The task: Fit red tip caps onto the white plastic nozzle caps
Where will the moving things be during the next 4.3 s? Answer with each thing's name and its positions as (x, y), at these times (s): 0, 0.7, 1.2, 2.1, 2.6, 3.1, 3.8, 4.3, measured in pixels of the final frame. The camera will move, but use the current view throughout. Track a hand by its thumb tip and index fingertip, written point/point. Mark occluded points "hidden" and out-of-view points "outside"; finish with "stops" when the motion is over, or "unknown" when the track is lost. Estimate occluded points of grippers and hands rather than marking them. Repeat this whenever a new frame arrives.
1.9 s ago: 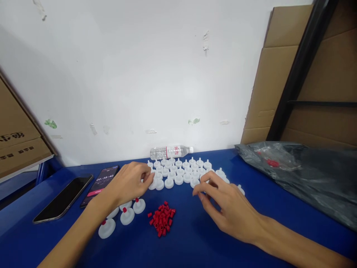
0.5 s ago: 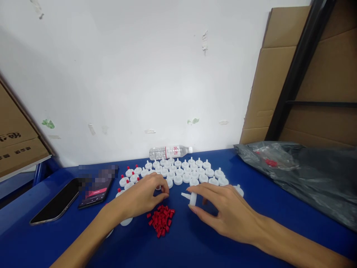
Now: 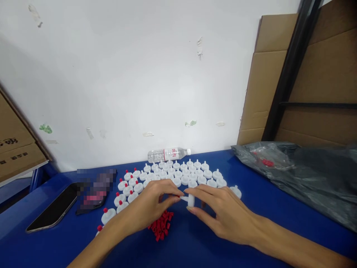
white plastic nozzle cap: (190, 200) (191, 197) (193, 201) (193, 208) (160, 178) (143, 195) stops
left hand: (180, 197)/(187, 198) (182, 194)/(183, 204) (184, 195)/(184, 211) (186, 202)/(183, 222) (153, 177)/(158, 179) (139, 187)/(143, 192) (144, 186)/(143, 195) (145, 177)/(142, 182)
right hand: (192, 209)/(184, 192) (196, 206)/(183, 187) (197, 207)/(183, 189) (202, 209)/(186, 196) (200, 200)/(185, 186) (199, 203)/(186, 196) (200, 205)/(187, 201) (199, 207)/(186, 204)

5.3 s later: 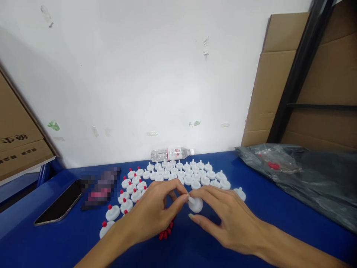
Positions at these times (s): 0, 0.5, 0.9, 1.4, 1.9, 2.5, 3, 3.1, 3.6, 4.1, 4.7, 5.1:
white plastic nozzle cap: (195, 203) (197, 203) (197, 204) (195, 204) (199, 197) (200, 204) (168, 174) (152, 169) (150, 182) stops
red tip cap: hidden (151, 217) (153, 217) (180, 186) (189, 195) hidden hidden hidden hidden hidden (150, 179) (150, 179)
left hand: (188, 195)/(189, 202) (151, 207)/(150, 211) (145, 214)/(149, 218) (178, 187)/(184, 189) (189, 194)/(191, 197) (190, 200)/(185, 220) (162, 172)/(155, 185) (150, 168)/(145, 178) (148, 175)/(145, 183) (148, 173)/(147, 179) (143, 171)/(144, 173) (147, 166)/(147, 171)
right hand: (195, 216)/(188, 199) (196, 211)/(189, 199) (196, 211)/(189, 199) (195, 212)/(188, 193) (199, 204)/(192, 190) (200, 215)/(191, 194) (196, 212)/(188, 182) (197, 208)/(188, 184) (198, 210)/(187, 195) (199, 208)/(190, 201) (200, 209)/(192, 208) (199, 205)/(189, 200)

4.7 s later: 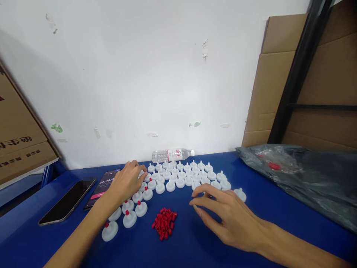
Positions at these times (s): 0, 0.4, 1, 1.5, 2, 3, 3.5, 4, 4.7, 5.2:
white plastic nozzle cap: (147, 177) (150, 171) (201, 201) (201, 202) (198, 201) (197, 204) (177, 185) (148, 176) stops
white plastic nozzle cap: hidden hidden hidden hidden hidden hidden hidden hidden (155, 175) (197, 197)
red tip cap: hidden hidden hidden (175, 214) (185, 195) (187, 202) (168, 182) hidden hidden (146, 172)
left hand: (144, 172)/(145, 174) (148, 167)/(148, 172) (186, 200)/(187, 199) (176, 215)/(179, 217) (187, 193)/(192, 191) (191, 200)/(186, 218) (173, 181)/(173, 185) (148, 174)/(145, 171) (155, 172)/(152, 170) (189, 197)/(193, 198)
right hand: (200, 210)/(192, 209) (200, 206)/(189, 200) (199, 209)/(194, 199) (201, 208)/(192, 196) (199, 206)/(196, 196) (202, 211)/(194, 200) (195, 214)/(188, 183) (198, 212)/(185, 190) (198, 212)/(183, 197) (192, 208)/(188, 186)

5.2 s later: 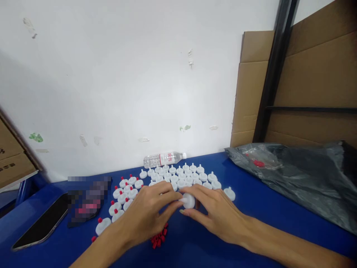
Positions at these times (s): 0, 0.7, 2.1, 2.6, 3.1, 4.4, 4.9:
white plastic nozzle cap: (188, 201) (187, 204) (190, 208) (186, 207) (141, 176) (147, 181) (147, 181)
white plastic nozzle cap: (143, 174) (143, 174) (143, 174) (143, 174) hidden hidden (146, 165)
red tip cap: hidden (154, 216) (181, 205) hidden hidden (145, 176) (145, 176)
left hand: (180, 201)/(185, 202) (152, 215)/(153, 219) (178, 204)/(180, 214) (181, 201)/(179, 215) (143, 170)/(141, 168) unknown
right hand: (184, 213)/(179, 190) (184, 214)/(180, 199) (185, 218)/(179, 195) (181, 217)/(177, 192) (188, 209)/(177, 202) (190, 209)/(181, 210) (189, 209)/(179, 196)

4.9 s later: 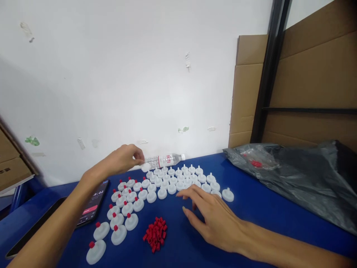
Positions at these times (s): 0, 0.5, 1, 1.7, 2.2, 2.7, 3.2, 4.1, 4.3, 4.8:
white plastic nozzle cap: (145, 167) (189, 187) (185, 204) (184, 209) (183, 209) (184, 211) (184, 213) (150, 173) (136, 165) (140, 179)
red tip cap: hidden hidden hidden (158, 218) (169, 207) (175, 207) (174, 210) (136, 169) (131, 164) hidden
left hand: (144, 162)/(144, 166) (185, 185)/(183, 190) (159, 206)/(164, 205) (154, 217)/(159, 221) (168, 210)/(176, 206) (166, 208)/(181, 206) (171, 210)/(176, 218) (146, 171)/(148, 173) (135, 166)/(135, 167) (141, 168)/(143, 168)
right hand: (188, 210)/(178, 197) (186, 197)/(192, 183) (182, 214)/(183, 207) (190, 213)/(176, 198) (185, 219)/(183, 203) (185, 221)/(183, 206) (184, 224)/(182, 207) (183, 216)/(175, 192) (186, 212)/(177, 201) (198, 186)/(191, 185)

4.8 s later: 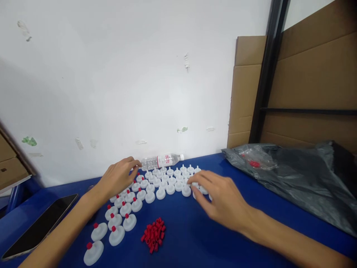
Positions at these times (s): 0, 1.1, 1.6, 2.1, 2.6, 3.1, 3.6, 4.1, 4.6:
white plastic nozzle cap: hidden (210, 178) (181, 214) (184, 212) (183, 214) (182, 218) (169, 197) (147, 209) (145, 209)
red tip cap: hidden (143, 233) (164, 204) (172, 212) (173, 212) (172, 215) (161, 196) (145, 200) hidden
left hand: (140, 168)/(142, 169) (132, 232)/(135, 237) (161, 209)/(172, 207) (171, 213)/(178, 211) (168, 213)/(174, 217) (169, 215)/(165, 235) (161, 195)/(164, 198) (146, 201)/(150, 207) (147, 192)/(148, 193)
right hand: (196, 187)/(189, 185) (209, 181)/(208, 177) (181, 225)/(176, 211) (183, 221)/(175, 206) (181, 225)/(172, 206) (182, 233)/(171, 210) (185, 210)/(176, 192) (192, 204)/(181, 201) (191, 207)/(181, 205)

